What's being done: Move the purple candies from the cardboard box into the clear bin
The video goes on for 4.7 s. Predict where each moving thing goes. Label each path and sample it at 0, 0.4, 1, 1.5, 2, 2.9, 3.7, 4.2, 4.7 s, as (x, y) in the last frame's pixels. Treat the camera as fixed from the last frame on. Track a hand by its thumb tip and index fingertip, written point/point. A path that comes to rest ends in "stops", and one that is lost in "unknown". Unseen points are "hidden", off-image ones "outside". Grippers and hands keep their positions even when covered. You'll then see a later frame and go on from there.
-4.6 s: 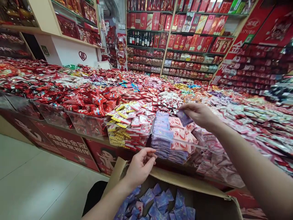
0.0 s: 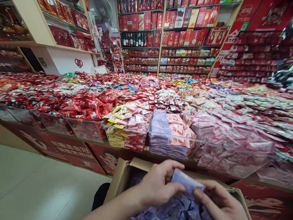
purple candy packet: (187, 183) (181, 151) (165, 156) (159, 146) (180, 109) hidden hidden hidden (173, 116)
left hand: (184, 190)/(184, 169) (174, 153)/(169, 138) (167, 155)/(160, 141) (167, 153)/(161, 138) (146, 156)/(150, 153) (144, 157)/(148, 154) (146, 156)/(149, 153) stops

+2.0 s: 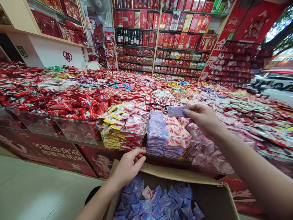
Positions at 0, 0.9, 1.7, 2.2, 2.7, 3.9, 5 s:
purple candy packet: (178, 111) hidden hidden hidden (172, 118) stops
pink candy packet: hidden hidden hidden (169, 116) hidden (176, 123) (169, 111)
right hand: (182, 113)/(184, 114) (171, 123)/(169, 121) (175, 117)/(170, 116) (172, 122)/(172, 119) unknown

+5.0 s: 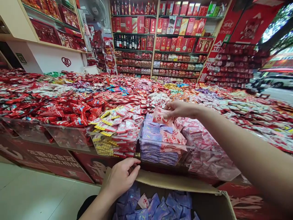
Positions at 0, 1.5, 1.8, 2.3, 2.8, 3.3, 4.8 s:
purple candy packet: hidden hidden hidden (158, 208) (182, 183) (170, 185) (177, 175)
pink candy packet: (163, 116) (155, 130) stops
left hand: (138, 166)/(141, 163) (154, 181)/(161, 173) outside/(151, 216) outside/(164, 201) (179, 178)/(180, 177) (174, 186)/(166, 154) (179, 182)/(176, 180)
right hand: (163, 118)/(164, 116) (183, 165)/(181, 164) (166, 219)/(158, 203) (165, 211)/(163, 218) (194, 194)/(194, 190) (182, 200)/(180, 188) (184, 188)/(183, 173)

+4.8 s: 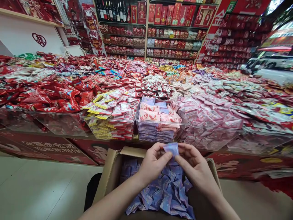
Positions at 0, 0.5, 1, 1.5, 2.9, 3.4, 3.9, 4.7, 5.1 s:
purple candy packet: (171, 149) (185, 96) (160, 105) stops
purple candy packet: hidden hidden hidden hidden hidden (166, 170) (163, 155) (166, 153) (167, 152)
left hand: (172, 154)/(170, 153) (163, 155)/(163, 153) (163, 161)/(167, 160) (163, 160)/(167, 159) (163, 155)/(163, 153) (170, 174)/(169, 172) (168, 158)/(164, 145) (168, 146)/(170, 151) (169, 154)/(172, 151)
right hand: (177, 158)/(176, 147) (188, 97)/(190, 87) (165, 107)/(162, 104) (164, 105)/(163, 104) (156, 176)/(152, 171) unknown

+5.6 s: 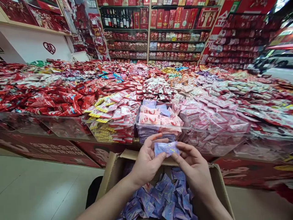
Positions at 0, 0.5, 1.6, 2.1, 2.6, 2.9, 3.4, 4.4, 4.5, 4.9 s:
purple candy packet: (166, 149) (166, 148) (161, 106) (161, 106) (161, 106) hidden hidden hidden hidden hidden
bunch of pink candy packets: hidden hidden (170, 121) (170, 121) (170, 121) (170, 122) (170, 124) (178, 106) (176, 103) (167, 97)
left hand: (168, 154)/(162, 136) (155, 158)/(153, 145) (130, 158)/(135, 154) (132, 157)/(137, 153) (133, 153)/(141, 149) (157, 116)/(163, 107) (156, 117)/(151, 117) (156, 117)/(151, 118) (157, 117)/(151, 118) (152, 97)/(150, 82)
right hand: (175, 156)/(176, 148) (171, 147)/(169, 141) (163, 96)/(161, 97) (172, 206)/(158, 184) (165, 205)/(156, 194) (169, 122)/(164, 116) (165, 130)/(166, 124) (171, 113)/(174, 111) (170, 109)/(174, 107) (162, 99)/(164, 97)

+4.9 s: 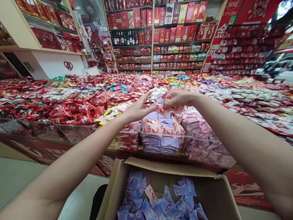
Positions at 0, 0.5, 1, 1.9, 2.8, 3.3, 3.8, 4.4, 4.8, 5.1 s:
bunch of pink candy packets: (168, 106) (158, 107) (155, 109) (151, 99) (140, 175) (151, 209) (138, 205) (148, 212) outside (163, 212)
purple candy packet: hidden hidden hidden hidden hidden hidden hidden (160, 191) (167, 184) (169, 180)
left hand: (155, 108)/(153, 94) (146, 108)/(150, 99) (146, 115)/(147, 119) (160, 100)/(150, 89) (140, 171)/(138, 147) (152, 197)/(156, 191) (142, 197)/(140, 181) (153, 215)/(154, 185) outside/(168, 191) outside/(171, 188)
right hand: (164, 109)/(166, 106) (153, 112)/(157, 109) (149, 112)/(153, 108) (146, 85)/(149, 98) (172, 125)/(174, 123) (164, 207)/(163, 205) unknown

